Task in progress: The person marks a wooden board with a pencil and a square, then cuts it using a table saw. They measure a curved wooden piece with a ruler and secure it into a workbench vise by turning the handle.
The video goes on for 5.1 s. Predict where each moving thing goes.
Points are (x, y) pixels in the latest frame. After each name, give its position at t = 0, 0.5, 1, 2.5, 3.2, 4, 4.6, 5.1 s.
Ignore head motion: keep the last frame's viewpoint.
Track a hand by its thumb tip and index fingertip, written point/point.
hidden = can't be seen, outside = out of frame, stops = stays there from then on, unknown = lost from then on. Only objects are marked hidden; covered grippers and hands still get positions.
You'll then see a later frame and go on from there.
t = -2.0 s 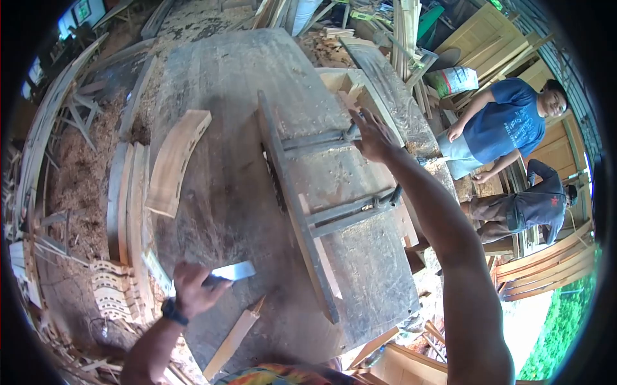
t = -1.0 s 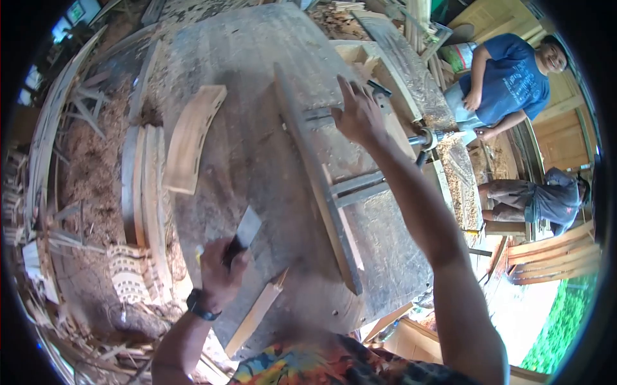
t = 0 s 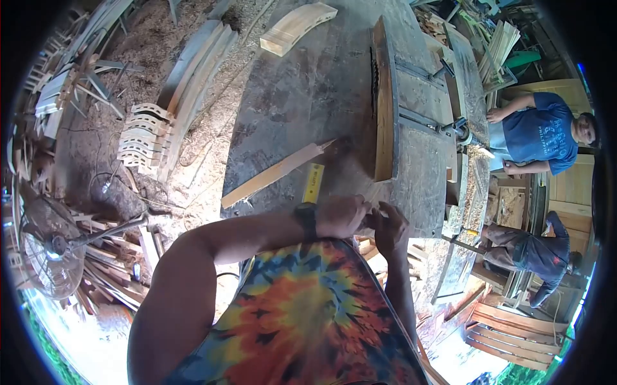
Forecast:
try square with yellow handle: (313, 188) (328, 217) (328, 217) (373, 35) (376, 37) (375, 28) (375, 24) (354, 38)
thin pointed wooden strip: (276, 174) (283, 143) (296, 118) (282, 134) stops
left hand: (360, 221)/(363, 208) (261, 173)/(256, 166) (295, 153)/(296, 135) (357, 44)/(361, 42) (359, 42)/(361, 43) (360, 34)/(362, 34) (360, 30)/(363, 30) (343, 38)/(345, 33)
right hand: (376, 208)/(381, 203) (390, 216)/(393, 213) (356, 236)/(359, 216) (406, 203)/(430, 200) unknown

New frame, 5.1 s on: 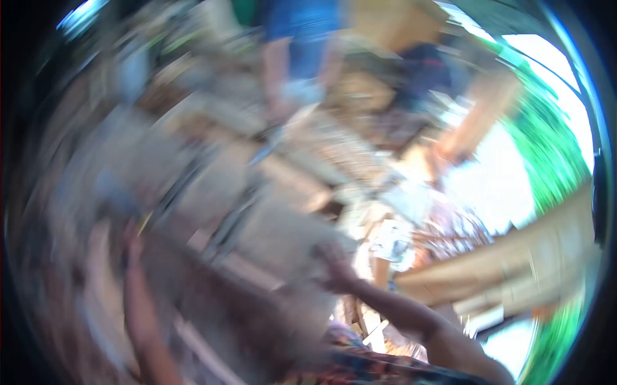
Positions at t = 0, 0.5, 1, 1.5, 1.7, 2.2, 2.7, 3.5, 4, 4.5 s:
try square with yellow handle: (135, 214) (198, 251) (338, 301) (285, 267) (279, 256) (266, 245) (277, 245) stops
curved wooden piece with mortise slots: (104, 284) (104, 284) (104, 284) (104, 284) (104, 284) (104, 284) (104, 284) (104, 284) (106, 275) (141, 336)
thin pointed wooden strip: (205, 352) (205, 352) (205, 352) (205, 352) (205, 352) (205, 352) (205, 352) (139, 357) hidden hidden

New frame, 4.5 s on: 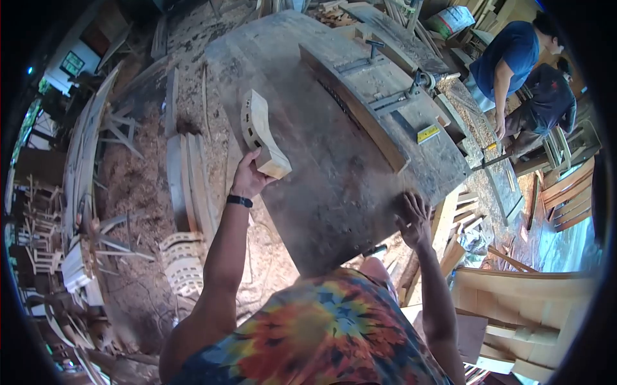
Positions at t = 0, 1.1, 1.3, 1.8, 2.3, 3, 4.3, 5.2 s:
curved wooden piece with mortise slots: (260, 137) (292, 197) (291, 195) (294, 194) (296, 193) (309, 176) (359, 101) (348, 92)
left hand: (258, 149)/(270, 144) (298, 223)/(305, 212) (295, 222)/(301, 213) (300, 220)/(299, 219) (303, 221)/(308, 215) (351, 235)/(342, 222) (370, 136)/(353, 108) (358, 122)/(344, 95)
right hand: (396, 217)/(406, 193) (427, 230)/(426, 229) (437, 211)/(431, 217) (448, 189)/(439, 191) (432, 193)/(429, 192) (344, 211)/(368, 144) (370, 63)/(359, 37) (355, 52)/(346, 30)

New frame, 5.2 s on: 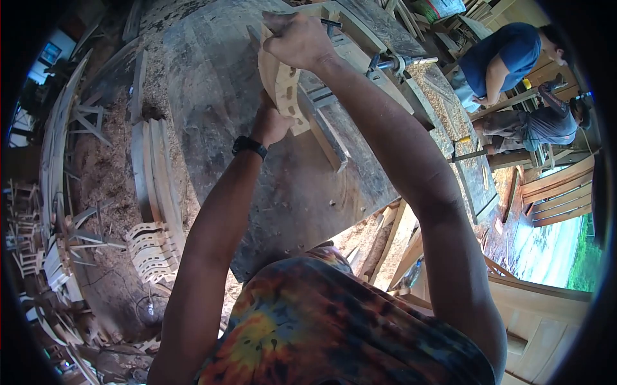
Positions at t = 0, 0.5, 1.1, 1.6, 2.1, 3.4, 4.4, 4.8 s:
curved wooden piece with mortise slots: (280, 83) (274, 73) (272, 73) (270, 71) (266, 64) (257, 46) (247, 31) (238, 19)
left hand: (293, 115)/(277, 85) (286, 104)/(270, 76) (285, 108)/(271, 80) (284, 103)/(268, 74) (282, 95)/(265, 67) (269, 80)/(256, 56) (259, 62)/(244, 43) (248, 46)/(235, 34)
right hand: (271, 40)/(266, 14) (263, 31)/(259, 8) (265, 28)/(262, 19) (263, 28)/(256, 12) (255, 24)/(252, 5) (246, 13)/outside (233, 1)/outside outside

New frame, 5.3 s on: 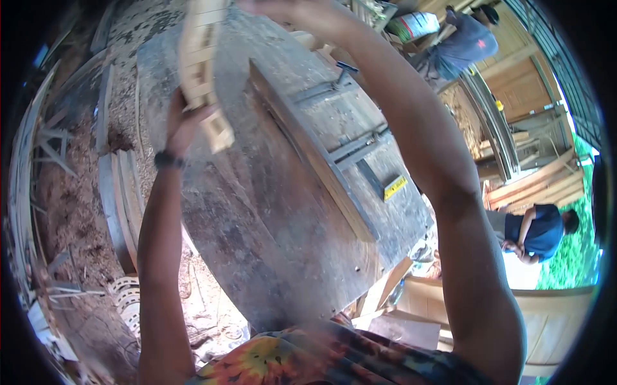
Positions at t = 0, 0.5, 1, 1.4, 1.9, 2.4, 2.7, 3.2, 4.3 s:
try square with yellow handle: (379, 187) (372, 184) (385, 217) (434, 271) (424, 326) outside outside outside outside
curved wooden piece with mortise slots: (201, 67) (145, 269) (162, 334) (187, 361) (258, 364) outside outside outside (433, 368)
left hand: (209, 105)/(196, 84) (120, 266)/(126, 243) (141, 351)/(146, 321) (183, 368)/(221, 327) (216, 379)/(246, 355) outside outside outside (453, 363)/(461, 356)
right hand: (256, 21)/outside (368, 187)/(374, 171) (377, 223)/(383, 204) (436, 271)/(429, 265) (426, 317)/(421, 305) (365, 372)/(359, 367) outside outside outside

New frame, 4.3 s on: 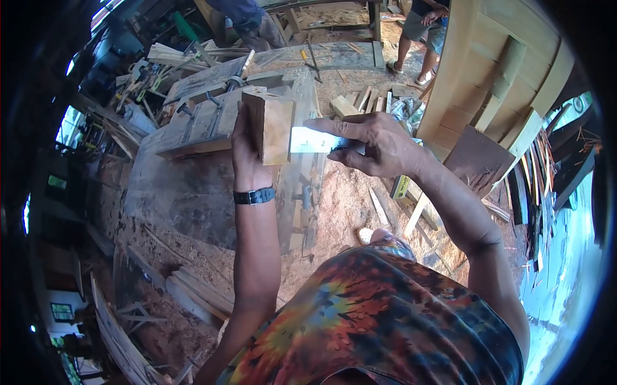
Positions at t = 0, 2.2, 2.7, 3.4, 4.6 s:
try square with yellow handle: (342, 143) (351, 143) (347, 142) (356, 138) (352, 180)
curved wooden piece with mortise slots: (267, 125) (270, 123) (266, 124) (278, 118) (271, 109)
left hand: (240, 104)/(262, 91) (245, 98)/(269, 87) (237, 102)/(264, 87) (251, 101)/(276, 94) (240, 111)/(280, 103)
right hand: (344, 153)/(309, 122) (346, 152)/(315, 117) (341, 153)/(309, 117) (345, 147)/(322, 115) (352, 195)/(324, 165)

